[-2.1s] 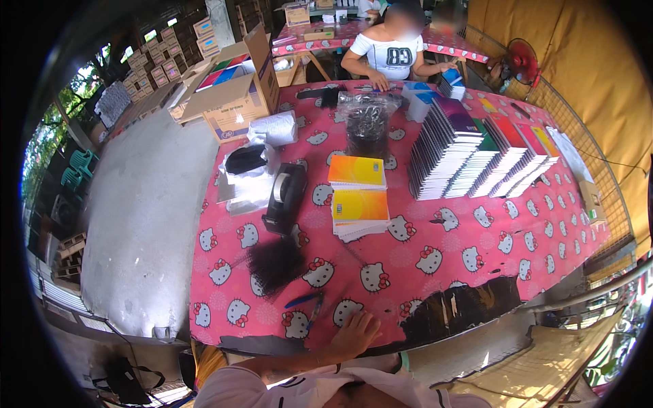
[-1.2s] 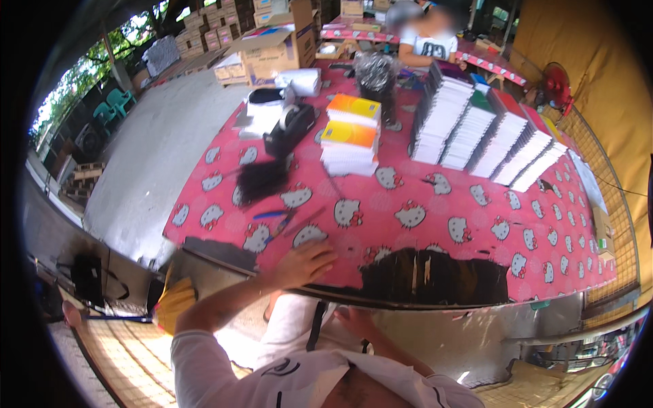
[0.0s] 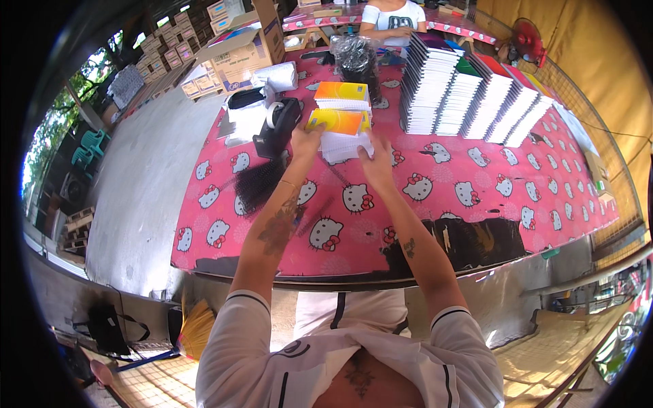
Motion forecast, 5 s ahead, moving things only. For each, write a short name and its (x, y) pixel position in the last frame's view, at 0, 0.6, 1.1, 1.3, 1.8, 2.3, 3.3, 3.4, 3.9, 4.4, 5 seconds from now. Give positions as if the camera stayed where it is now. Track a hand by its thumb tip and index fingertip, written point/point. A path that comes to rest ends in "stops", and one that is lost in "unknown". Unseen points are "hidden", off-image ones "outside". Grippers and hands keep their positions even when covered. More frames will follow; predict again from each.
yellow-orange notebook: (336, 121) (330, 125) (318, 129) (312, 133) (385, 196) (380, 227) (378, 230) (373, 236) (379, 239) (371, 235) (376, 232)
yellow-orange notebook: hidden hidden hidden hidden hidden hidden (387, 217) (383, 218) (340, 124) stops
black spiral binding coil: (313, 217) (313, 217) (313, 217) (313, 217) (313, 217) (313, 217) (313, 217) (313, 217) (313, 217) (313, 217) (331, 214)
left hand: (323, 125)/(312, 123) (319, 125)/(312, 126) (307, 130)/(302, 127) (302, 135)/(296, 124) (369, 226)/(376, 207) (367, 227)/(366, 197) (386, 211)/(388, 202) (385, 208)/(390, 199) (342, 145)/(352, 128) (355, 241)/(363, 221) (335, 219)/(338, 210)
right hand: (355, 151)/(363, 131) (351, 136)/(350, 136) (341, 138)/(342, 141) (351, 143)/(348, 145) (395, 201)/(394, 192) (389, 232)/(396, 213) (394, 234)/(396, 224) (393, 238)/(394, 230) (392, 246)/(394, 240) (382, 240)/(385, 232) (387, 236)/(384, 227)

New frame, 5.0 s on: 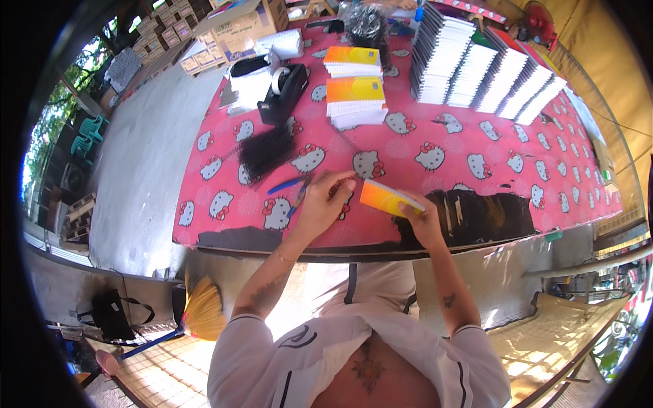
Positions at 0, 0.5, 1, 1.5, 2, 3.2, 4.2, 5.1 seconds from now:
blue-handled pliers: (295, 188) (295, 188) (295, 188) (295, 188) (295, 188) (295, 188) (295, 188) (335, 220)
left hand: (348, 185)/(351, 175) (351, 191)/(352, 181) (359, 193)/(361, 184) (358, 192)/(360, 184) (357, 195)/(358, 187) (359, 206)/(357, 197) (362, 217)/(356, 208) (346, 230)/(337, 206)
right hand: (401, 204)/(397, 195) (398, 205)/(393, 195) (397, 206)/(393, 197) (395, 207)/(391, 197) (393, 207)/(388, 198) (391, 213)/(385, 203) (400, 206)/(395, 194) (397, 228)/(383, 212)

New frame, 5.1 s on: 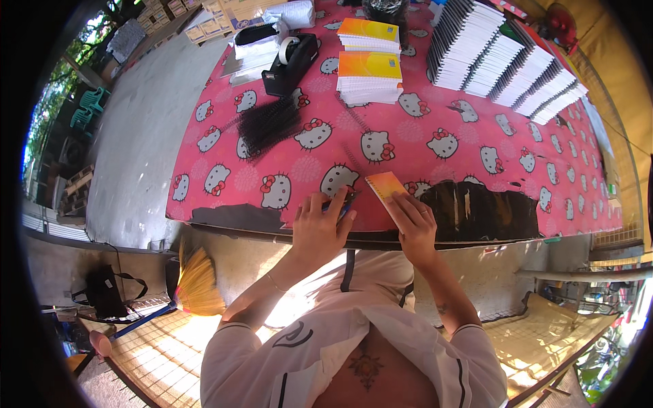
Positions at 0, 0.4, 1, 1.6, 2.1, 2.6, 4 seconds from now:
blue-handled pliers: (339, 204) (345, 211) (346, 219) (350, 203) (351, 201) (287, 177) (287, 177)
left hand: (350, 215)/(343, 188) (346, 204)/(355, 194) (345, 209)/(359, 212) (352, 209)/(345, 187) (354, 209)/(348, 189) (349, 162)/(339, 129) (366, 181)/(365, 173)
right hand: (403, 216)/(391, 198) (402, 217)/(391, 197) (399, 219)/(388, 200) (391, 217)/(383, 202) (396, 219)/(384, 202) (398, 201)/(393, 189) (395, 196)/(389, 181)

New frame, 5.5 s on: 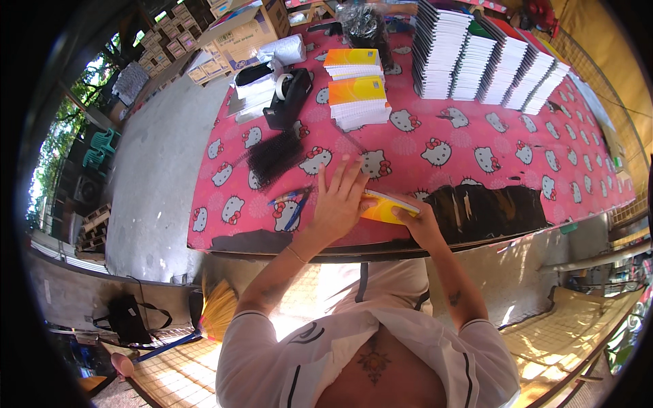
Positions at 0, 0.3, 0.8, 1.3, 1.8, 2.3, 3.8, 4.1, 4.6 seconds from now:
yellow-orange notebook: (386, 208) (390, 201) (384, 204) (376, 204) (375, 203) (373, 206) (373, 208) (380, 203) (399, 193)
black spiral binding coil: (352, 186) (365, 177) (369, 193) (373, 194) (373, 194) hidden (373, 199) (380, 195) (387, 201)
left hand: (373, 202)/(366, 173) (386, 222)/(368, 182) (382, 214)/(377, 179) (396, 234)/(380, 194) (401, 236)/(385, 194) (397, 216)/(395, 193) (392, 209)/(396, 196) (359, 206)/(353, 179) (310, 203)/(308, 188)
right hand: (394, 209)/(389, 196) (392, 204)/(388, 190) (388, 210)/(383, 198) (386, 211)/(381, 197) (384, 213)/(380, 199) (382, 217)/(381, 208) (401, 210)/(403, 197) (409, 208)/(410, 196) (401, 196)/(394, 187)

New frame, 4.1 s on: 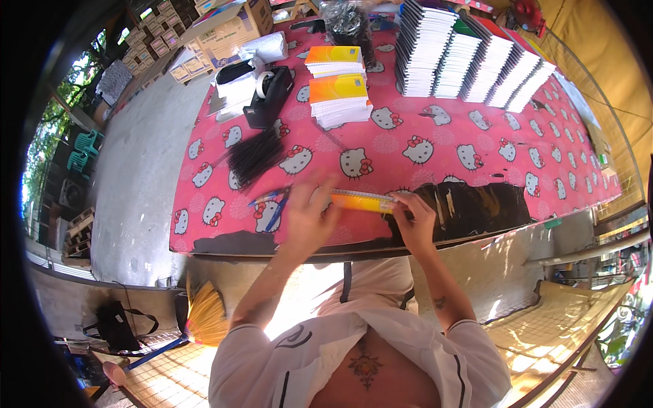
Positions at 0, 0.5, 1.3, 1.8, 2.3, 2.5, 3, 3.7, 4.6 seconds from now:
yellow-orange notebook: (361, 202) (380, 192) (379, 196) (380, 195) (381, 195) (381, 195) (380, 196) (384, 194) (442, 158)
blue-handled pliers: (276, 202) (274, 200) (340, 206) (339, 205) (339, 204) (336, 196) (310, 185) (298, 188) (298, 188)
black spiral binding coil: (361, 194) (369, 200) hidden hidden hidden hidden hidden (456, 161) (456, 161)
left hand: (341, 206)/(334, 179) (292, 204)/(288, 188) (339, 189)/(344, 202) (335, 191)/(341, 202) (336, 191)/(340, 201) (341, 197)/(338, 201) (312, 194)/(311, 174) (330, 214)/(330, 199) (335, 109)/(337, 95)
right hand: (391, 207)/(392, 194) (382, 195)/(375, 186) (357, 194)/(356, 178) (358, 193)/(356, 177) (358, 192)/(355, 177) (358, 194)/(356, 178) (345, 179)/(349, 173) outside (442, 171)/(449, 156)

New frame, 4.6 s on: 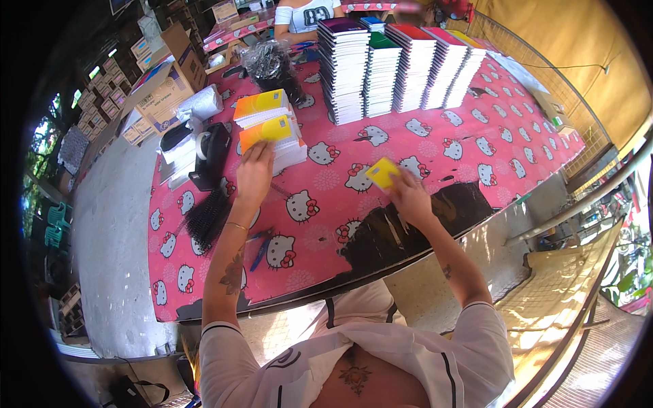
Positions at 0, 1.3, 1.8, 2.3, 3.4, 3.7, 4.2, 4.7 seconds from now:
yellow-orange notebook: (390, 178) (416, 174) stops
yellow-orange notebook: (266, 134) (339, 226) (346, 222) (337, 223) (338, 228) (338, 231) (337, 230) (330, 232)
black spiral binding coil: (280, 190) (283, 190) (296, 197) (294, 219) (293, 223) (295, 226) (295, 224) (301, 217)
left hand: (275, 156)/(274, 142) (278, 196)/(280, 182) (298, 200)/(302, 192) (304, 229)/(307, 218) (302, 230)/(302, 219) (306, 230)/(309, 218) (306, 231)/(307, 217) (319, 240)/(304, 212)
right hand: (394, 190)/(398, 174) (349, 226)/(348, 219) (355, 224)/(351, 214) (349, 222)/(344, 213) (349, 230)/(344, 221) (348, 231)/(343, 224) (348, 232)/(341, 223) (337, 232)/(331, 221)

